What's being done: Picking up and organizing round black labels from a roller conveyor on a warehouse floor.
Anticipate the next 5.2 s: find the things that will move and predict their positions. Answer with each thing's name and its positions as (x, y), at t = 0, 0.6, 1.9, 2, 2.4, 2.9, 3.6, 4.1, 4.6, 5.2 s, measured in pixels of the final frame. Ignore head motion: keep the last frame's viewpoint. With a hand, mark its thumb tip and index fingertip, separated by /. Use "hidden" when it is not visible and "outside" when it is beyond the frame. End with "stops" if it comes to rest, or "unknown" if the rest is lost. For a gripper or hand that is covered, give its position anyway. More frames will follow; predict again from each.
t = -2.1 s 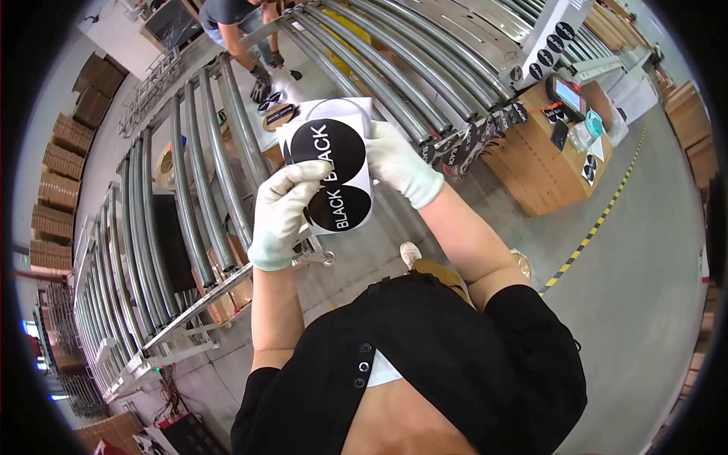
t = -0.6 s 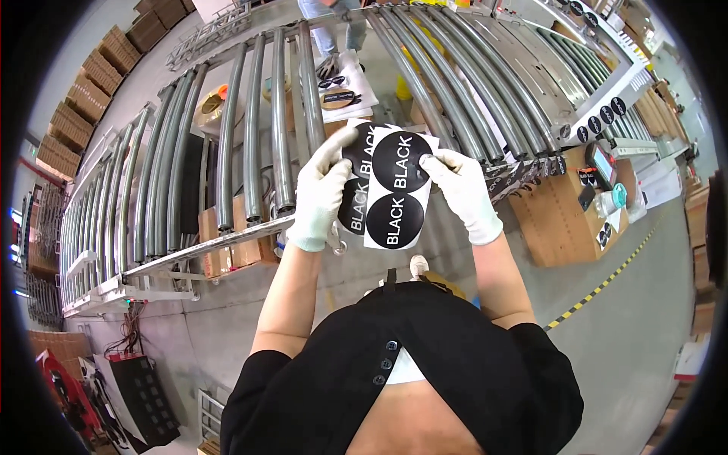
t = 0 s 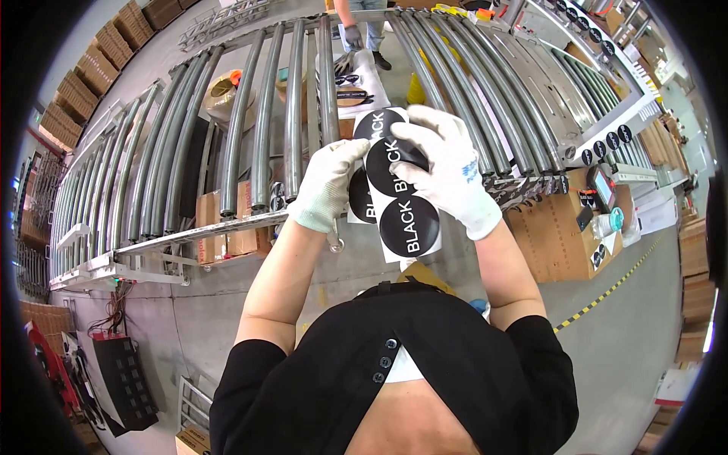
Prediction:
white label backing sheet: (404, 198) (396, 153) (386, 146) (388, 144) (338, 194) (340, 207) (364, 184) (397, 175) (409, 205) (422, 200)
round black label: (396, 167) (385, 139) (376, 138) (379, 136) (406, 150) (434, 194) hidden hidden hidden hidden
round black label: (409, 226) (404, 170) (399, 156) (399, 155) (351, 210) (355, 226) (381, 201) (399, 201) (404, 237) (437, 232)
sheet of two round black labels: (370, 165) (368, 161) (368, 155) (369, 156) hidden hidden (335, 171) (368, 187) (386, 246) (398, 250)
left hand: (367, 139)/(375, 144) (369, 135)/(376, 127) (368, 143)/(369, 134) (360, 137)/(366, 134) (303, 180)/(310, 180) (302, 189)/(309, 189) (322, 164)/(326, 166) (367, 168)/(374, 176) (393, 207)/(402, 206) (402, 220)/(410, 218)
right hand: (405, 166)/(403, 128) (383, 124)/(380, 114) (375, 126)/(373, 117) (375, 122)/(374, 113) (405, 148)/(397, 140) (438, 196)/(423, 197) (389, 156)/(380, 165) (412, 171)/(408, 171) (407, 235)/(410, 203) (418, 226)/(420, 212)

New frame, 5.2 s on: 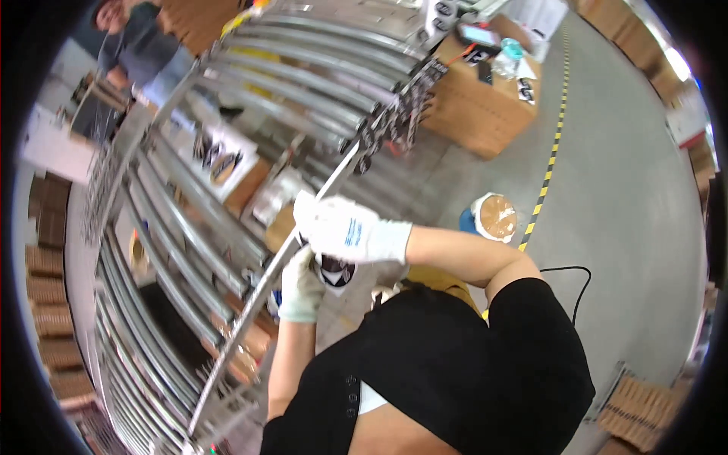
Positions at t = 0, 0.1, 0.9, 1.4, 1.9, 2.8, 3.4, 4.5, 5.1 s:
white label backing sheet: (309, 216) (318, 207) (359, 165) (355, 160) (384, 84) (420, 39) (421, 18) (543, 83) (532, 109)
round black label: (344, 230) (347, 225) (377, 185) (395, 95) (462, 56) (448, 50) stops
sheet of two round black labels: (333, 267) (338, 262) (383, 205) hidden hidden (398, 25) (444, 32) (486, 48) (486, 50)
left hand: (313, 243)/(319, 235) (315, 237)/(321, 227) (348, 189)/(354, 182) (332, 173)/(337, 170) (358, 96)/(368, 97) (406, 43)/(404, 47) (423, 42)/(426, 43) (470, 49)/(470, 49) (469, 52)/(469, 50)
right hand: (320, 245)/(312, 232) (330, 250)/(319, 238) (391, 156)/(382, 148) (410, 87)/(413, 80) (460, 56)/(469, 44) (426, 46)/(417, 51) (440, 33)/(426, 39) (543, 82)/(545, 84) (533, 109)/(534, 111)

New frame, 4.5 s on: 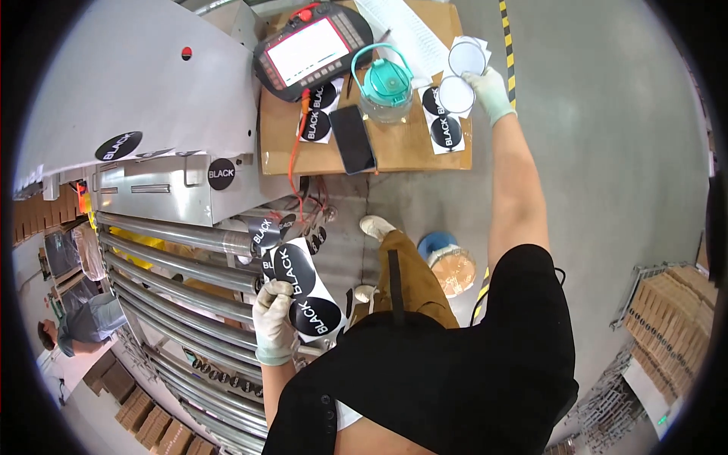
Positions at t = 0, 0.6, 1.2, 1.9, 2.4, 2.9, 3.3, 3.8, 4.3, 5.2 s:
white label backing sheet: (462, 76) (455, 142) (474, 104) outside hidden hidden hidden hidden hidden hidden
sheet of two round black labels: (305, 292) (305, 295) (380, 193) (446, 115) (441, 108) (426, 123) (426, 123) (426, 123) (405, 95) (405, 95)
stack of black label sheets: (320, 110) (320, 110) (320, 110) (320, 110) (320, 110) (318, 114) (320, 112) (323, 109) (324, 117) (317, 130)
black smartphone: (353, 139) (353, 139) (353, 139) (353, 139) (353, 139) (353, 139) (353, 139) (353, 139) (345, 129) (341, 123)
left hand: (287, 292)/(286, 289) (289, 287)/(287, 276) (363, 194)/(354, 178) (415, 172)/(413, 172) (424, 136)/(411, 136) (322, 146)/(307, 142) (331, 141)/(299, 138) (334, 140)/(307, 136) (332, 147)/(296, 134) (336, 161)/(302, 161)
right hand: (463, 79)/(467, 72) (456, 137)/(459, 131) (482, 100)/(479, 92) (422, 16)/(427, 17) (454, 129)/(452, 130) (440, 131)/(449, 110) (440, 126)/(444, 92) (440, 124)/(445, 92) (347, 148)/(340, 119) (325, 123)/(334, 94)

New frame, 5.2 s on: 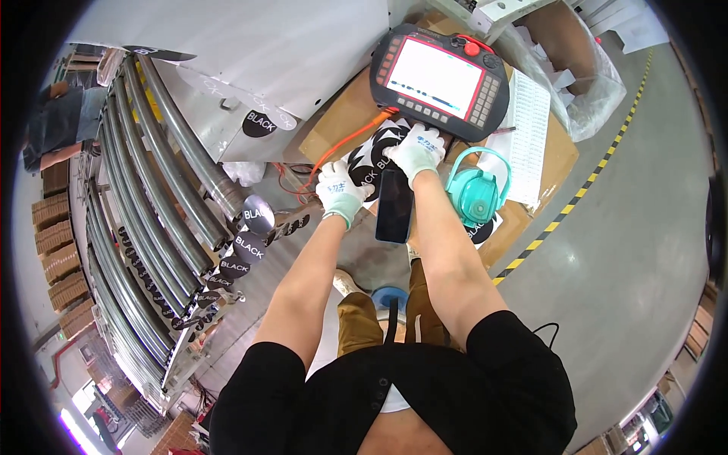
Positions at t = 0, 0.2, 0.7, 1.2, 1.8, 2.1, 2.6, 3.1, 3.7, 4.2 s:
stack of black label sheets: (378, 155) (376, 156) (394, 199) (468, 251) (463, 249) (448, 261) (375, 224) (395, 209) (406, 194) (390, 207)
stack of black label sheets: (478, 232) (478, 232) (478, 232) (478, 232) (449, 236) (434, 250) (366, 212) (386, 194) (398, 182) hidden
left hand: (369, 190)/(341, 163) (369, 188)/(337, 154) (364, 191)/(357, 171) (409, 258)/(401, 256) (427, 261)/(415, 247) (415, 269)/(414, 253) (352, 237)/(348, 216) (373, 220)/(378, 210) (380, 206)/(373, 203) (315, 302)/(318, 295)
right hand: (390, 152)/(420, 132) (388, 151)/(409, 133) (399, 222)/(397, 206) (485, 231)/(506, 206) (468, 240)/(489, 219) (451, 249)/(459, 235) (384, 190)/(400, 170) (385, 231)/(394, 200) (407, 262)/(417, 243) (374, 291)/(381, 278)

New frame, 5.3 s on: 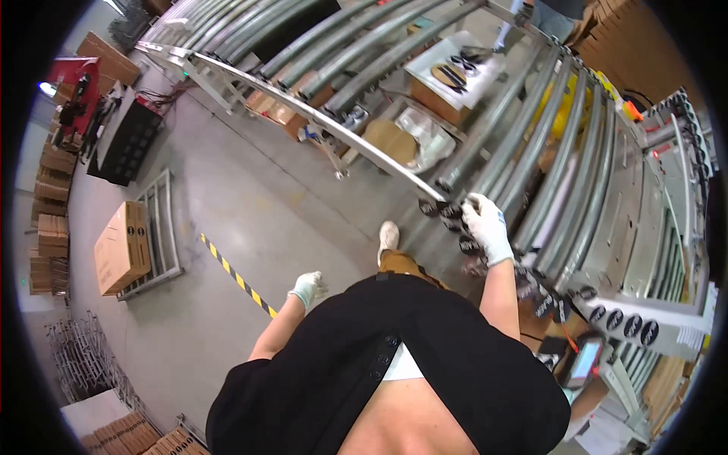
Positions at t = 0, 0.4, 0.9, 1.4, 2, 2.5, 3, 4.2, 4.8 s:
left hand: (319, 273)/(322, 276) (296, 212)/(296, 214) (360, 100)/(351, 88) (368, 97)/(368, 86) (321, 116)/(319, 108) (255, 261)/(253, 265) (259, 207)/(256, 210) (260, 214)/(258, 216) (345, 117)/(344, 110)
right hand: (464, 208)/(469, 200) (458, 146)/(478, 141) (466, 156)/(488, 132) (467, 159)/(489, 135) (474, 155)/(493, 138) (468, 152)/(490, 137) (455, 144)/(478, 132) (462, 158)/(487, 141) (455, 157)/(483, 142)

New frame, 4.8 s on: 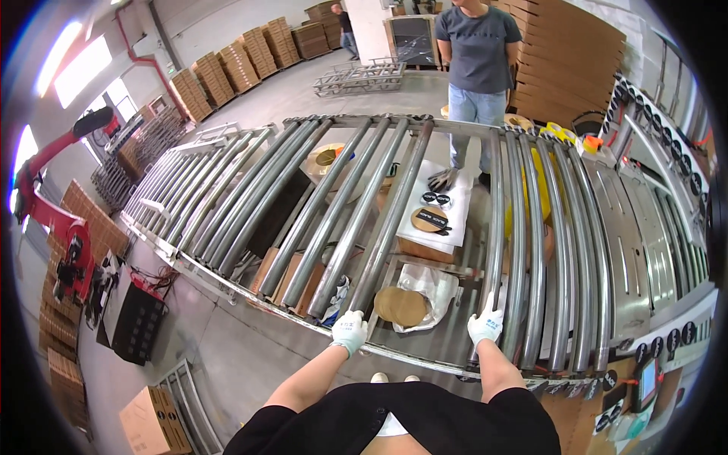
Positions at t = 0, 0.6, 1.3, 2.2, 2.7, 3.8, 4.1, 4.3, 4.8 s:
left hand: (365, 323)/(360, 315) (365, 306)/(353, 286) (368, 302)/(353, 281) (372, 298)/(361, 286) (398, 366)/(398, 361) (401, 405)/(399, 402) (402, 413)/(400, 410) (407, 416)/(404, 415) (439, 431)/(437, 418)
right hand: (476, 318)/(496, 292) (475, 318)/(490, 293) (472, 319)/(490, 291) (433, 386)/(436, 380) outside outside outside outside outside

